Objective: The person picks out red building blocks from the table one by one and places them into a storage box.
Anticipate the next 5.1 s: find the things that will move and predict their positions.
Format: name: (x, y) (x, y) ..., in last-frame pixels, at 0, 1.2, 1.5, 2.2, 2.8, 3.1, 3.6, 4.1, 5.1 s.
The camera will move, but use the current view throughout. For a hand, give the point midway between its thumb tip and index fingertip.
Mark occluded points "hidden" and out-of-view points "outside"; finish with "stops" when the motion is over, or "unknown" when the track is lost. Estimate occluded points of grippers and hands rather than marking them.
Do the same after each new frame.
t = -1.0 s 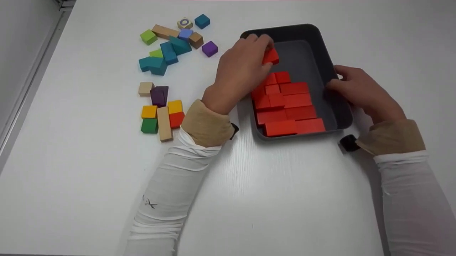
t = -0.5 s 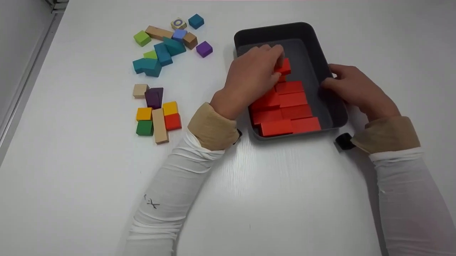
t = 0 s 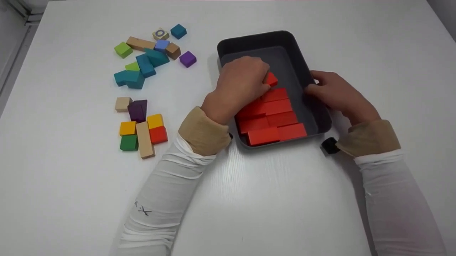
red cube block: (158, 134) (158, 134) (158, 134) (158, 134) (158, 134) (158, 134) (158, 134) (158, 134) (183, 128)
left hand: (268, 85) (272, 83) (274, 83) (273, 86) (265, 93) (240, 101) (185, 119) (168, 125) (186, 130)

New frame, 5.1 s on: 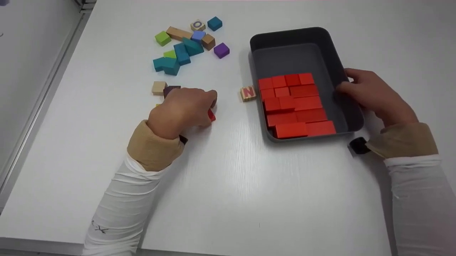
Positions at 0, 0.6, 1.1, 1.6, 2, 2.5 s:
red cube block: (211, 115) (219, 87) (251, 72) (263, 69) stops
left hand: (214, 118) (228, 95) (259, 77) (271, 73) (270, 73) (267, 72)

